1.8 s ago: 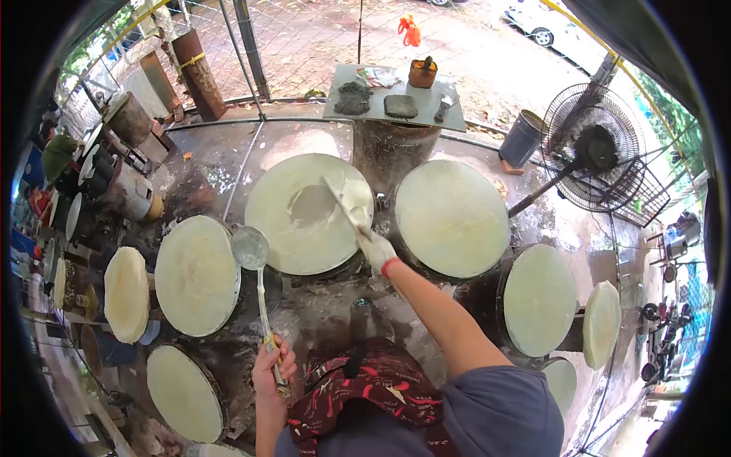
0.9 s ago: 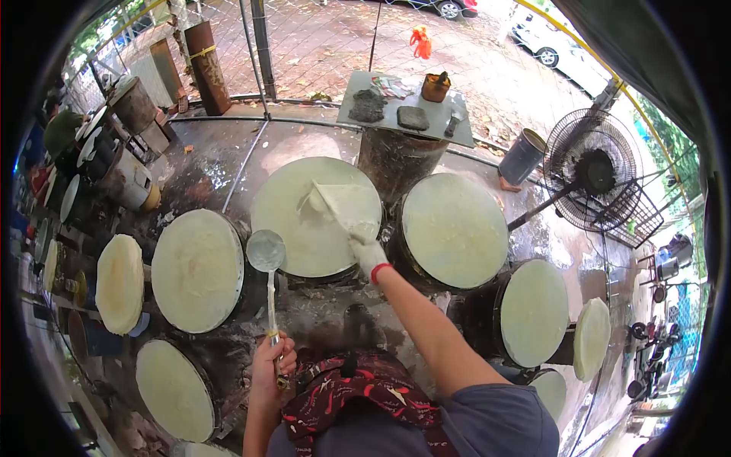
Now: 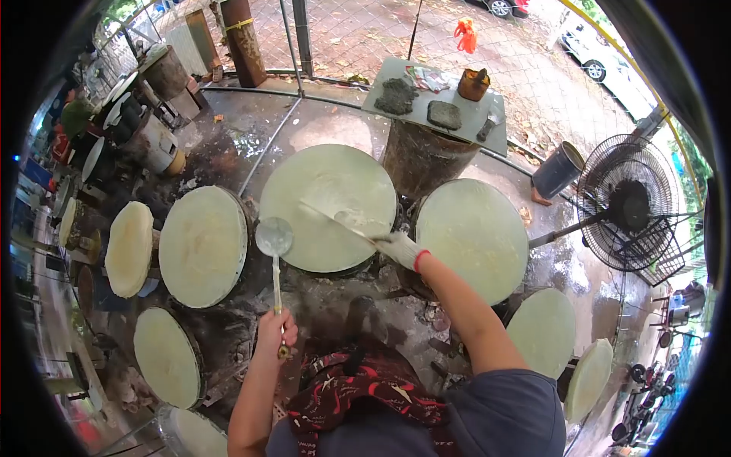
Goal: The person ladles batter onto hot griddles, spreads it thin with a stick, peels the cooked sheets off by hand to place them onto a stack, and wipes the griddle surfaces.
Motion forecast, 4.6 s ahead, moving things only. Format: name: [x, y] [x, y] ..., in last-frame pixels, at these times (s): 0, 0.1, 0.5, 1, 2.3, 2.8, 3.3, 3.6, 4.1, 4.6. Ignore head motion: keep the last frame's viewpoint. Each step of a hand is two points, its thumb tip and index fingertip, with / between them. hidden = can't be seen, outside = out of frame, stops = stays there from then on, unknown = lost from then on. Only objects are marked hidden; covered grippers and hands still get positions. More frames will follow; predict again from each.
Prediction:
long-handled metal ladle: [275, 265] [277, 258] [285, 252] [273, 271] [151, 439] [149, 440] [152, 432] [144, 400] [137, 365] [144, 402]
long flat spreader stick with wooden handle: [356, 233] [383, 254] [378, 261] [346, 257] [142, 316] [134, 328] [149, 302] [163, 249] [229, 203] [201, 213]
thin round cooked sheet: [166, 356] [166, 356] [166, 356] [166, 356] [166, 356] [164, 363] [165, 354] [171, 293] [202, 248] [193, 249]
left hand: [286, 310]/[285, 315] [289, 303]/[288, 306] [305, 294]/[302, 298] [282, 322]/[287, 319] [167, 452]/[166, 449] [166, 452]/[165, 450] [168, 444]/[168, 443] [157, 417]/[157, 415] [151, 389]/[151, 385] [159, 420]/[159, 417]
right hand: [378, 243]/[372, 238] [400, 264]/[391, 260] [380, 292]/[377, 284] [358, 271]/[356, 262] [148, 326]/[147, 315] [145, 341]/[145, 336] [155, 323]/[158, 318] [162, 263]/[165, 262] [223, 219]/[235, 217] [192, 213]/[196, 215]

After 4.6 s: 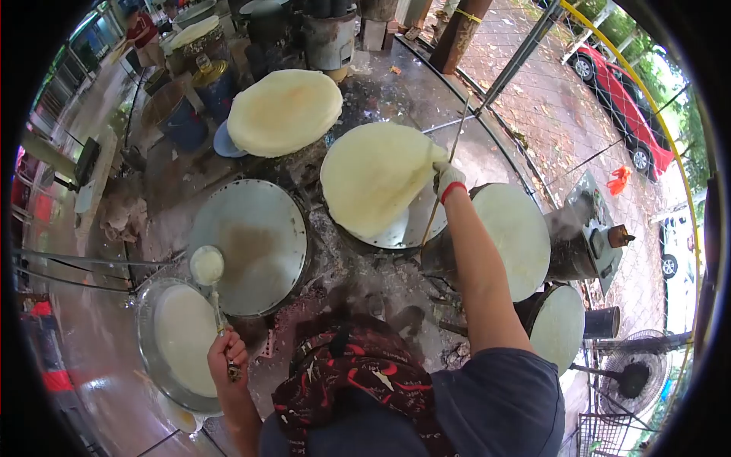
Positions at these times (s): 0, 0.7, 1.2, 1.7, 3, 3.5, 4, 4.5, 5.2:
long-handled metal ladle: [215, 297] [186, 309] [183, 296] [206, 274] [390, 248] [375, 249] [283, 260] [257, 249] [265, 259]
long flat spreader stick with wooden handle: [447, 169] [345, 44] [233, 91] [268, 139] [412, 313] [409, 303] [326, 312] [296, 306] [306, 317]
thin round cooked sheet: [377, 177] [322, 137] [280, 90] [283, 111] stops
thin round cooked sheet: [383, 189] [317, 148] hidden hidden hidden hidden hidden hidden hidden
dark wiping rag: hidden hidden hidden hidden [587, 200] [506, 186] [416, 195] [407, 200] [411, 193]
left hand: [224, 333]/[228, 328] [200, 343]/[203, 339] [205, 328]/[207, 325] [226, 315]/[228, 310] [386, 298]/[396, 295] [382, 294]/[388, 288] [290, 303]/[297, 299] [263, 293]/[270, 289] [275, 304]/[280, 301]
right hand: [435, 160]/[440, 166] [325, 63]/[330, 64] [270, 80]/[270, 79] [288, 145]/[287, 142] [580, 195]/[586, 196] [513, 199]/[510, 180] [422, 210]/[421, 201] [413, 210]/[412, 203] [418, 199]/[415, 194]

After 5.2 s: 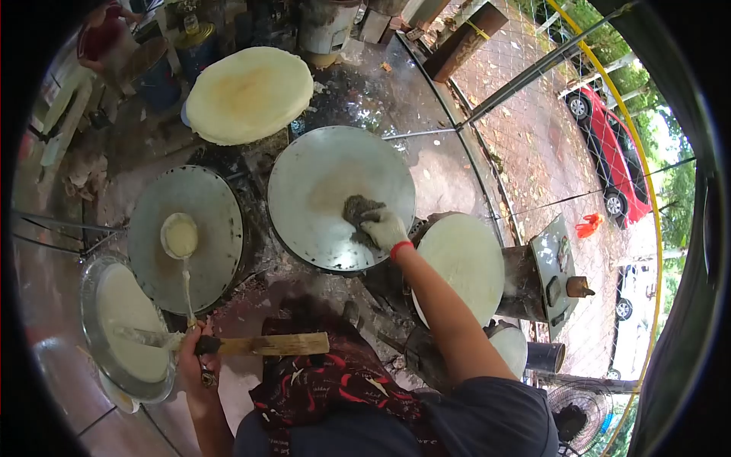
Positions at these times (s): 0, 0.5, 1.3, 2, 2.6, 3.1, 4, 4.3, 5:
long-handled metal ladle: [186, 276] [189, 280] [363, 262] [384, 256] [262, 383] [133, 397] [65, 353] hidden [281, 306]
long flat spreader stick with wooden handle: [223, 345] [228, 355] [364, 328] [390, 329] [296, 425] [136, 349] [83, 349] [56, 354] [352, 331]
dark wiping rag: [361, 214] [377, 214] [549, 262] stops
left hand: [192, 327]/[198, 324] [197, 337]/[204, 330] [345, 312]/[352, 314] [377, 320]/[376, 312] [294, 406]/[298, 406] [157, 414]/[160, 415] [80, 369]/[84, 376] unknown
right hand: [367, 223]/[366, 215] [393, 217]/[392, 209] [553, 262]/[557, 267] [587, 245]/[594, 241] [328, 429]/[293, 410] [150, 356]/[146, 345] [83, 350]/[86, 347] [56, 356]/[56, 349] [370, 356]/[364, 336]

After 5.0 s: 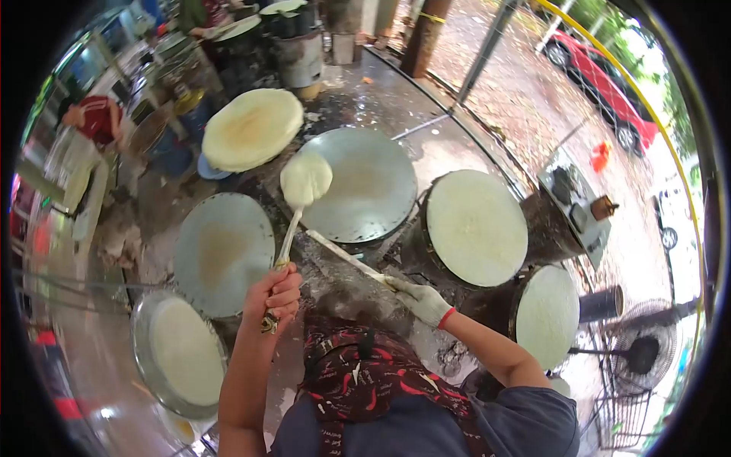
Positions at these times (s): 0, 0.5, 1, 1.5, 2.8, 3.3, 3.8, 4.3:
long-handled metal ladle: [294, 225] [371, 164] [346, 142] [321, 134] [254, 164] [300, 222] [318, 233] [304, 237]
long flat spreader stick with wooden handle: [377, 278] [406, 211] [394, 204] [359, 178] [372, 159] [365, 165] [376, 197] [397, 233]
left hand: [282, 268]/[287, 269] [362, 201]/[358, 201] [321, 172]/[321, 165] [285, 173]/[291, 154] [265, 225]/[263, 218] [300, 288]/[291, 275] [314, 299]/[308, 283] [280, 300]/[276, 283]
right hand: [400, 298]/[390, 281] [404, 230]/[412, 221] [389, 212]/[395, 208] [363, 187]/[365, 186] [375, 168]/[371, 169] [376, 167]/[373, 172] [388, 195]/[381, 198] [395, 248]/[392, 242]

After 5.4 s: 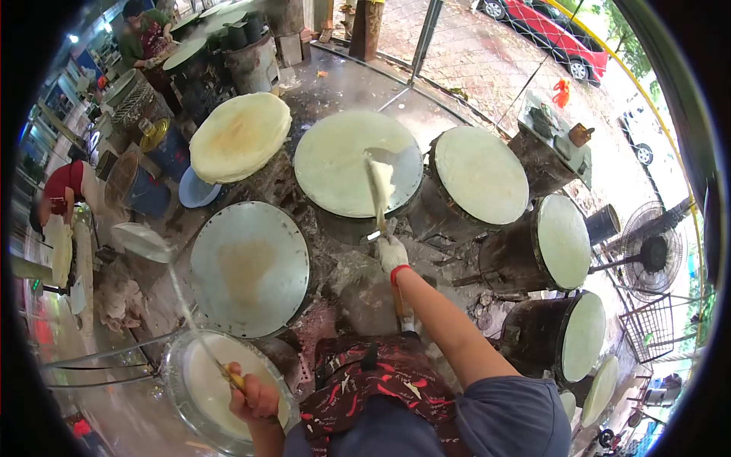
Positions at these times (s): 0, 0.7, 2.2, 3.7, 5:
long-handled metal ladle: [179, 291] [395, 221] [379, 212] [343, 240] [193, 262]
long flat spreader stick with wooden handle: [383, 228] [426, 198] [422, 160] [416, 188] [260, 257]
left hand: [235, 386]/[237, 365] [417, 291]/[414, 276] [387, 260]/[388, 253] [370, 281]/[370, 278] [208, 308]/[195, 292]
right hand: [380, 238]/[380, 237] [434, 208]/[431, 209] [427, 165]/[422, 163] [421, 196]/[415, 192] [272, 264]/[274, 260]

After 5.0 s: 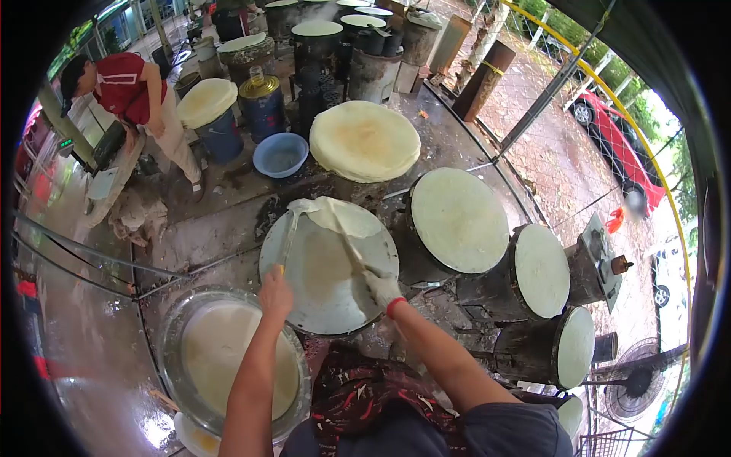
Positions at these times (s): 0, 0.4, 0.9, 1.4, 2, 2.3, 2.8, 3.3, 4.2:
long-handled metal ladle: [290, 234] [275, 250] [258, 286] [228, 321] [272, 394] [284, 399] [296, 401] [263, 431] [280, 443]
long flat spreader stick with wooden handle: [359, 263] [366, 260] [338, 260] [348, 260] [334, 259] [373, 234] [370, 285] [314, 358] [365, 340]
left hand: [283, 286]/[275, 264] [255, 307]/[256, 282] [255, 348]/[247, 327] [266, 356]/[268, 348] [293, 403]/[294, 401] [307, 408]/[307, 406] [315, 416]/[315, 411] outside/[283, 449] outside
right hand: [369, 275]/[369, 271] [365, 270]/[363, 266] [346, 269]/[342, 263] [362, 262]/[354, 257] [348, 255]/[342, 257] [374, 235]/[367, 236] [379, 282]/[373, 284] [328, 370]/[324, 365] [366, 355]/[363, 350]

